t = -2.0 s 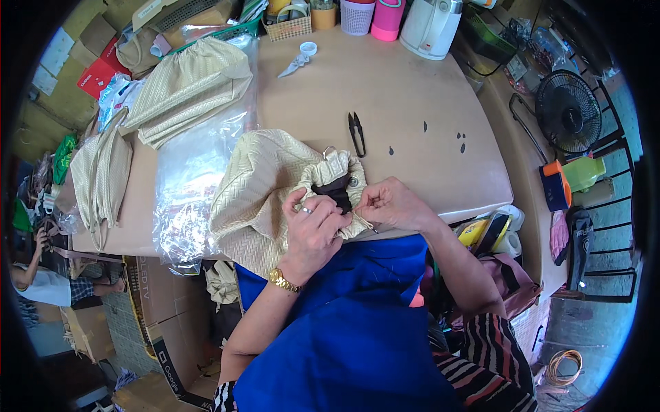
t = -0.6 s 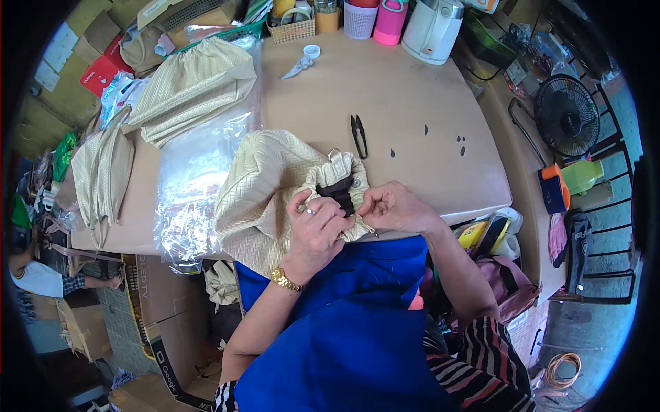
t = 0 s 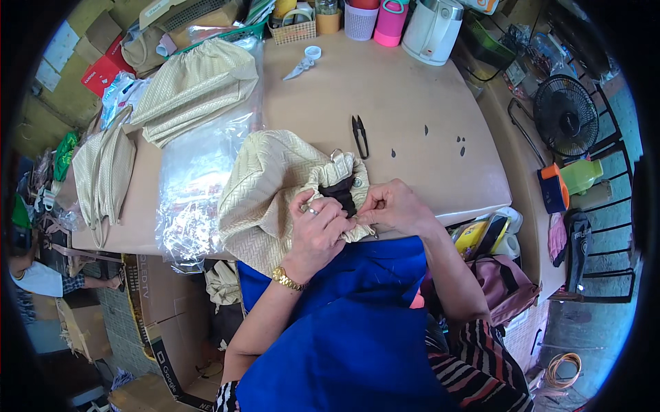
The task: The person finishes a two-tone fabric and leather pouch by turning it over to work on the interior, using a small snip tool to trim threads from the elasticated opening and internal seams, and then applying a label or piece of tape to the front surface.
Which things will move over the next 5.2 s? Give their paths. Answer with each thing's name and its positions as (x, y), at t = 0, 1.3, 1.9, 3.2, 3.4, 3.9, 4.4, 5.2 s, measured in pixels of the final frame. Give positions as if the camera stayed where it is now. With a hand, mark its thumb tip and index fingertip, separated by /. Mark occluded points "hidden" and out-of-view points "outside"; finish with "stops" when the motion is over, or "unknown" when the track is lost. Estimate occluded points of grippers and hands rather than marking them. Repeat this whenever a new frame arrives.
cream woven pouch with gathered opening: (280, 192) (277, 193) (273, 186) (255, 195) (262, 192) (259, 195) (266, 193) (263, 191)
left hand: (339, 227)/(349, 226) (363, 238)/(340, 209) (333, 225)/(325, 195) (300, 237)/(293, 220) (299, 238)/(291, 220) (288, 236)/(291, 213) (307, 237)/(304, 213) (307, 232)/(292, 203)
right hand: (360, 218)/(364, 215) (376, 199)/(380, 208) (495, 144)/(494, 148) (311, 244)/(309, 211) (304, 244)/(304, 225) (300, 262)/(285, 245) (316, 237)/(306, 225) (313, 213)/(303, 212)

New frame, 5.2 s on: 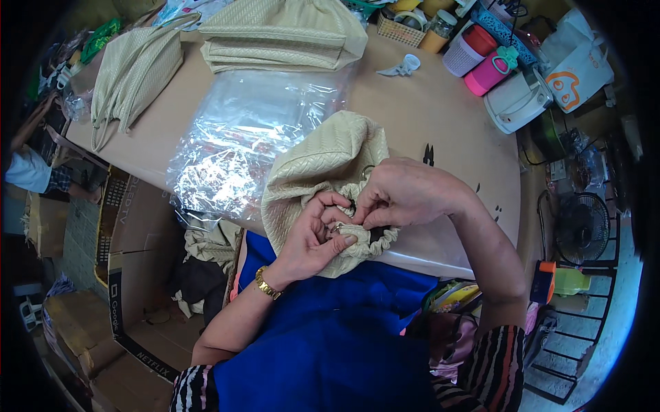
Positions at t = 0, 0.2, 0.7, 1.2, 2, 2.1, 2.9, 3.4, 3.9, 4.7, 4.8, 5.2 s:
left hand: (352, 239)/(347, 202) (353, 241)/(348, 203) (354, 249)/(350, 210) (357, 248)/(352, 210) (363, 248)/(357, 213) (363, 248)/(357, 213) (366, 249)/(358, 215) (368, 249)/(359, 216) (367, 249)/(360, 214) (370, 259)/(363, 222) stops
right hand: (372, 225)/(360, 219) (375, 226)/(369, 222) (379, 231)/(384, 223) (369, 232)/(371, 226) (370, 234)/(374, 229) (371, 232)/(370, 227) (371, 233)/(369, 226) (370, 235)/(372, 229) (369, 231)/(370, 231) (373, 246)/(371, 241) (374, 249)/(371, 244) (378, 250)/(371, 242)

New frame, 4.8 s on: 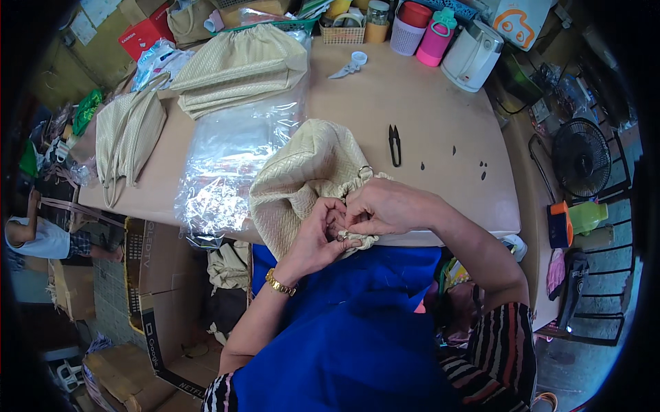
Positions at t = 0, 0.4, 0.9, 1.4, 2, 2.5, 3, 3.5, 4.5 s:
cream woven pouch with gathered opening: (305, 179) (306, 178) (306, 179) (312, 184) (331, 150) (357, 130) (347, 154) (349, 142) (371, 150)
left hand: (359, 242)/(345, 210) (361, 241)/(345, 210) (361, 244)/(344, 211) (359, 255)/(348, 224) (300, 163)/(334, 138) (319, 178)/(333, 147) (311, 219)/(328, 203) (355, 196)/(365, 176) (370, 207)/(376, 188)
right hand: (357, 230)/(355, 226) (361, 230)/(354, 224) (359, 226)/(357, 224) (413, 217)/(415, 213) (392, 192)/(395, 165) (405, 164)/(419, 141) (398, 204)/(390, 186) (373, 227)/(373, 216) (395, 204)/(401, 199)

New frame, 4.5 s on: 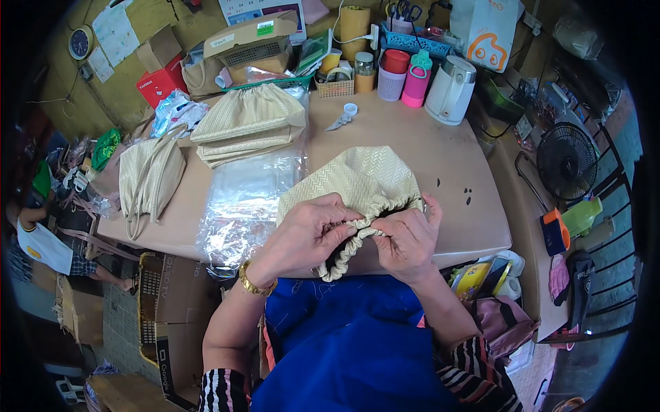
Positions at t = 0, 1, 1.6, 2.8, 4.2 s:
cream woven pouch with gathered opening: (351, 191) (355, 229) (364, 216) (362, 219) (357, 210)
small pale grey cloth rag: (339, 122) (339, 122) (339, 122) (339, 122) (355, 211)
left hand: (353, 234)/(357, 220) (272, 188)/(278, 185) (307, 255)/(290, 240) (307, 222)/(304, 224) (375, 250)/(363, 232)
right hand: (374, 231)/(377, 226) (433, 201)/(420, 179) (432, 236)/(438, 218) (426, 209)/(425, 206) (374, 233)/(368, 226)

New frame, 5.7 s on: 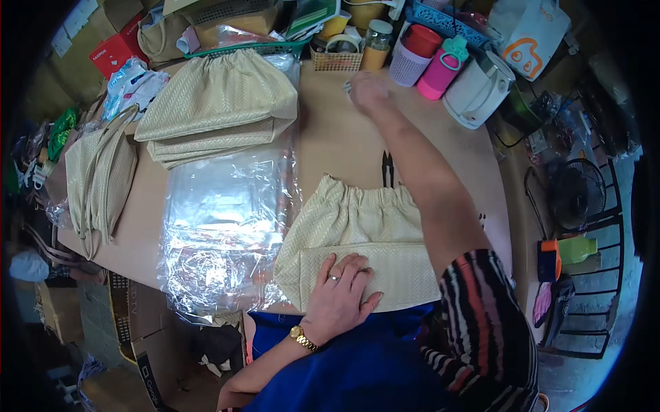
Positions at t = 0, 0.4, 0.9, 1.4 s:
small pale grey cloth rag: (349, 90) (349, 94) (393, 127) (365, 229)
right hand: (353, 88)/(352, 82) (357, 87)/(357, 85) (404, 129)/(400, 122) (379, 241)/(369, 233)

